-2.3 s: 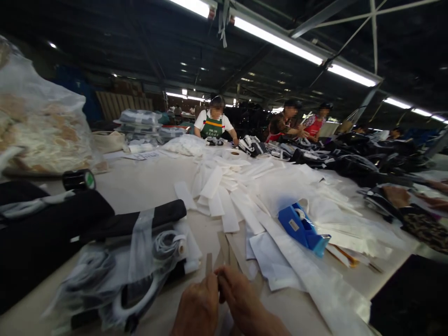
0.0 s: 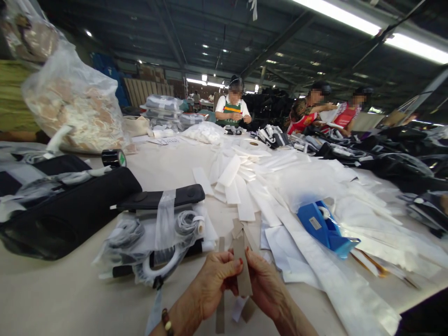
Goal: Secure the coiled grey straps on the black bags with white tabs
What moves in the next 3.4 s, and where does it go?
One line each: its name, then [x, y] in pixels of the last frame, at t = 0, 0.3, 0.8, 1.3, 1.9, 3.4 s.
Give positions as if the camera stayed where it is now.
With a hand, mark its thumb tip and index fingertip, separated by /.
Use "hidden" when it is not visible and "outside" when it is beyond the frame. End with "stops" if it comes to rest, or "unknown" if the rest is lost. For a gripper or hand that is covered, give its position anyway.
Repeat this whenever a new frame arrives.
black bag with plastic-wrapped coiled grey straps: [158, 233] [158, 233] [158, 233] [162, 229] [159, 231] [162, 224]
white tab with beige backing: [242, 267] [241, 266] [260, 247] [197, 291] [181, 291] [177, 257]
left hand: [248, 262]/[239, 272] [247, 262]/[240, 272] [238, 261]/[237, 255] [178, 264]/[174, 266] [164, 267]/[165, 273] [175, 271]/[183, 261]
right hand: [246, 250]/[233, 257] [240, 253]/[235, 260] [253, 238]/[254, 237] [188, 286]/[194, 295] [177, 286]/[179, 293] [176, 263]/[177, 262]

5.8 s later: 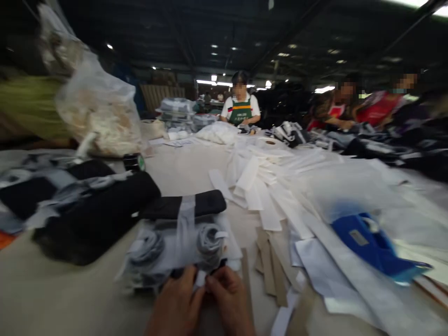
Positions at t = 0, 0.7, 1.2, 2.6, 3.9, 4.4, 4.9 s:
left hand: [188, 288]/[192, 284] [194, 284]/[195, 288] [194, 280]/[196, 286] [196, 296]/[201, 274] unknown
right hand: [199, 277]/[206, 287] [204, 278]/[208, 287] [203, 278]/[206, 280] [213, 280]/[212, 277] unknown

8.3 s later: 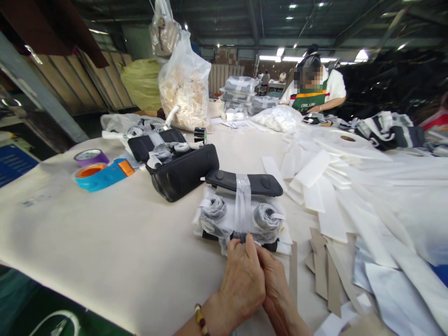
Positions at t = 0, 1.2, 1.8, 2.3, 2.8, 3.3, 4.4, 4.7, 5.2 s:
black bag with plastic-wrapped coiled grey straps: [242, 211] [249, 205] [231, 213] [232, 208] [235, 207] [234, 216] stops
white tab with beige backing: hidden hidden hidden hidden [329, 262] [347, 286] [354, 286] [356, 288] [363, 287]
left hand: [255, 264]/[254, 238] [251, 225]/[261, 222] [260, 254]/[278, 236] [251, 242]/[273, 243] [275, 256]/[294, 253] [355, 272]/[343, 275] [366, 296]/[355, 305] [350, 289]/[353, 303] [351, 291]/[351, 295]
right hand: [252, 245]/[251, 250] [253, 237]/[256, 238] [270, 257]/[268, 254] [268, 260]/[268, 254] [330, 247]/[324, 256] [357, 296]/[341, 284] [365, 291]/[362, 285] [363, 288]/[361, 288] [367, 287]/[357, 283]

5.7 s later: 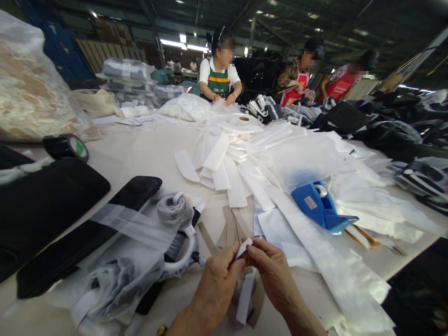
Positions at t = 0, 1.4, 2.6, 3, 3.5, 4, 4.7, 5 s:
white tab with beige backing: [243, 248] [242, 253] [245, 243] [238, 261] [226, 293] [218, 335] [180, 327] [172, 303]
left hand: [243, 258]/[248, 243] [242, 264]/[249, 259] [240, 250]/[248, 255] [240, 223]/[240, 226] [235, 309]/[227, 314] outside [151, 274]/[156, 277] [142, 275]/[157, 278]
right hand: [247, 246]/[240, 242] [249, 249]/[241, 245] [244, 250]/[243, 245] [273, 250]/[271, 243] [245, 299]/[233, 280] [223, 328]/[227, 332] [184, 329]/[193, 328] [167, 304]/[180, 290]

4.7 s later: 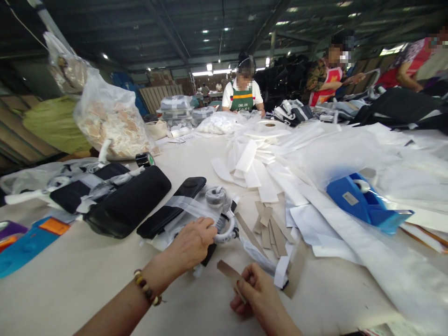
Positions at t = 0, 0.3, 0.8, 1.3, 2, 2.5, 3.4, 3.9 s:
white tab with beige backing: [232, 277] [225, 260] [217, 230] [215, 243] [212, 239] [219, 227] stops
left hand: [210, 237]/[213, 240] [205, 235]/[213, 241] [206, 232]/[216, 220] [210, 231]/[212, 235] [201, 244]/[204, 245] [218, 221]/[211, 223] [219, 225]/[223, 227] [221, 224]/[223, 225]
right hand: [235, 278]/[241, 281] [222, 256]/[228, 254] [216, 240]/[219, 239] [209, 248]/[212, 252] [207, 246]/[206, 247] [217, 229]/[216, 236] stops

